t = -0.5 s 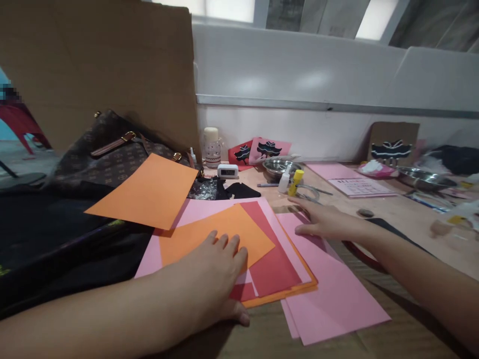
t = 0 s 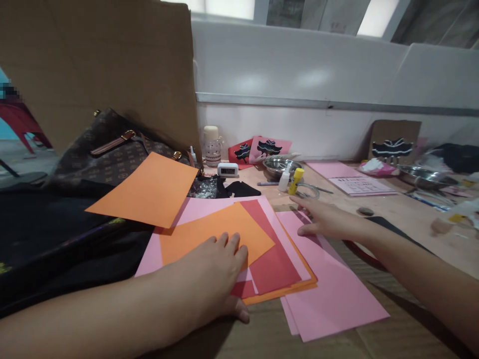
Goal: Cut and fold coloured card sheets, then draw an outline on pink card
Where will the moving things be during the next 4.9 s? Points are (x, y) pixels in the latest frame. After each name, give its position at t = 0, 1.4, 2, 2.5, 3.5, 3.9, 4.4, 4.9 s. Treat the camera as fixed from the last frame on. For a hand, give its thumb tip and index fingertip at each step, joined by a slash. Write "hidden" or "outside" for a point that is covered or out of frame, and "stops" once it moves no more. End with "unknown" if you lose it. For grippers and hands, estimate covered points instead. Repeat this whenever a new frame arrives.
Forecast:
stack of coloured card sheets: hidden (242, 248) (213, 271) stops
pink card sheet: (329, 281) (337, 227) (291, 223) (293, 219) (279, 237) (282, 241) (281, 246) (281, 248)
pink card sheet: (333, 274) (337, 225) (289, 223) (291, 219) (274, 238) (278, 239) (275, 245) (274, 245)
right hand: (299, 228)/(289, 196) (323, 187)/(326, 195) (314, 196)/(306, 189) (323, 195)/(313, 181) (303, 204)/(293, 201) (302, 207)/(296, 206) stops

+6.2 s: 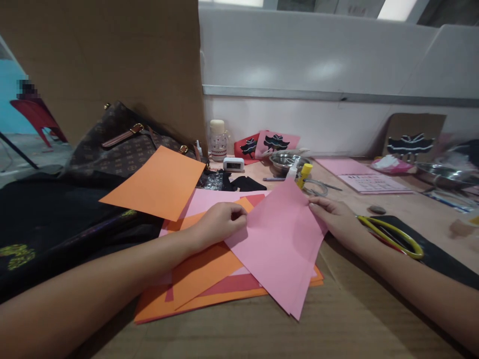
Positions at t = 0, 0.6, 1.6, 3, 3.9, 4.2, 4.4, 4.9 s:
pink card sheet: (287, 244) (287, 245) (289, 250) (292, 255) (290, 249) (292, 254) (302, 272) (294, 268)
pink card sheet: (279, 241) (277, 241) (274, 240) (273, 242) (277, 235) (279, 237) (282, 246) (287, 254)
left hand: (243, 219)/(247, 226) (239, 216)/(248, 222) (242, 215)/(242, 225) (240, 220)/(247, 223) (248, 215)/(250, 219) (252, 214)/(253, 219) (257, 220)/(258, 225) (256, 222)/(261, 229)
right hand: (307, 205)/(301, 206) (307, 204)/(300, 204) (308, 205)/(300, 204) (307, 205)/(299, 207) (311, 201)/(304, 202) (319, 201)/(317, 192) (303, 223)/(299, 222) (266, 218)/(261, 218)

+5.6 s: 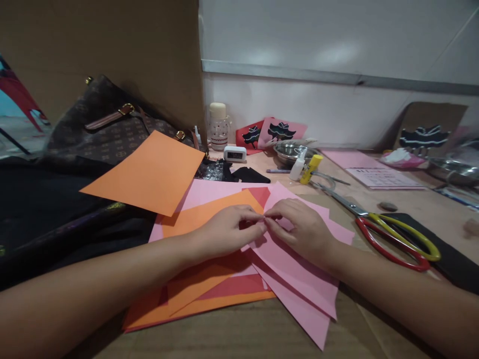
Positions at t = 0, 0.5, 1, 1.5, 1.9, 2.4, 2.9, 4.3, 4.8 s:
orange card sheet: (150, 176) (150, 176) (150, 176) (150, 176) (150, 176) (150, 176) (150, 176) (190, 198) (153, 192)
stack of coloured card sheets: (215, 269) (215, 269) (215, 269) (215, 269) (218, 266) (228, 271) (233, 285) (277, 275) (277, 275)
pink card sheet: (303, 284) (304, 285) (305, 280) (310, 267) (308, 269) (315, 276) (324, 285) (312, 187) (275, 184)
pink card sheet: (298, 254) (300, 255) (292, 233) (214, 255) (215, 259) (215, 281) (218, 297) (231, 311) (231, 311)
left hand: (266, 227)/(267, 237) (267, 227)/(266, 240) (257, 210)/(262, 213) (211, 200)/(209, 202) (241, 217)/(237, 182) (243, 218)/(237, 181) (247, 230)/(243, 185) (192, 186)/(188, 159) (232, 248)/(226, 224)
right hand: (268, 220)/(267, 221) (272, 220)/(267, 220) (283, 214)/(277, 213) (315, 228)/(312, 196) (308, 239)/(302, 199) (305, 240)/(301, 201) (305, 240)/(299, 201) (336, 169)/(334, 173) unknown

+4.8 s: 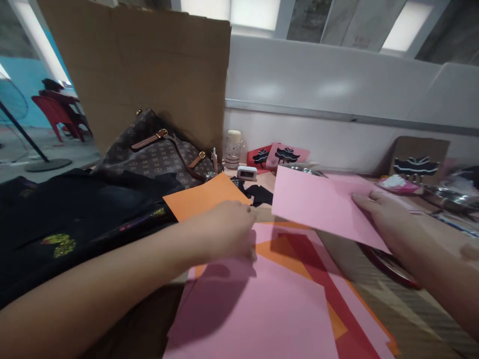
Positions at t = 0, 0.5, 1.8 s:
stack of coloured card sheets: (292, 281) (300, 281) (324, 227)
pink card sheet: (289, 201) (264, 198) (237, 187)
pink card sheet: (254, 314) (254, 317) (310, 245)
left hand: (255, 254)/(247, 234) (275, 286)/(279, 232) (263, 200)/(261, 209)

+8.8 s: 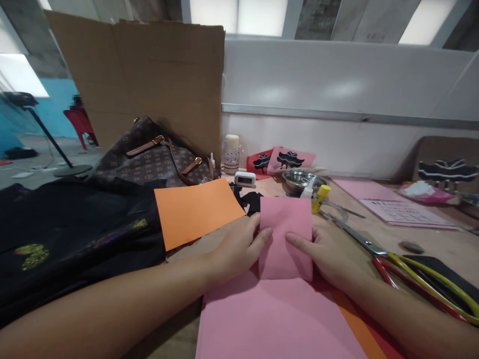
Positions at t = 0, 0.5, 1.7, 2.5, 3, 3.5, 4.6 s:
pink card sheet: (285, 238) (284, 244) (281, 252) (281, 255) (281, 255) (279, 252) (286, 239)
left hand: (277, 229)/(272, 235) (266, 215)/(264, 227) (277, 222)/(266, 248) (267, 219)/(272, 205) (270, 222)/(272, 207) (267, 218)/(266, 203) (275, 225)/(279, 236)
right hand: (284, 232)/(286, 234) (281, 235)/(280, 232) (277, 242)/(272, 238) (277, 246)/(270, 240) (277, 247)/(270, 240) (287, 228)/(274, 230) (285, 226)/(285, 224)

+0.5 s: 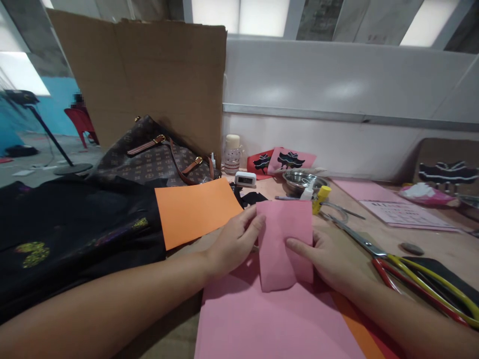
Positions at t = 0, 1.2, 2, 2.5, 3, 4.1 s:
pink card sheet: (284, 244) (281, 252) (281, 256) (281, 256) (280, 253) (287, 239)
left hand: (266, 215)/(265, 227) (277, 222)/(266, 248) (267, 219)/(273, 205) (270, 223)/(272, 207) (267, 218)/(267, 203) (276, 226)/(279, 236)
right hand: (281, 235)/(280, 232) (277, 242)/(272, 239) (277, 246)/(270, 240) (277, 247)/(270, 240) (287, 228)/(274, 230) (285, 227)/(286, 224)

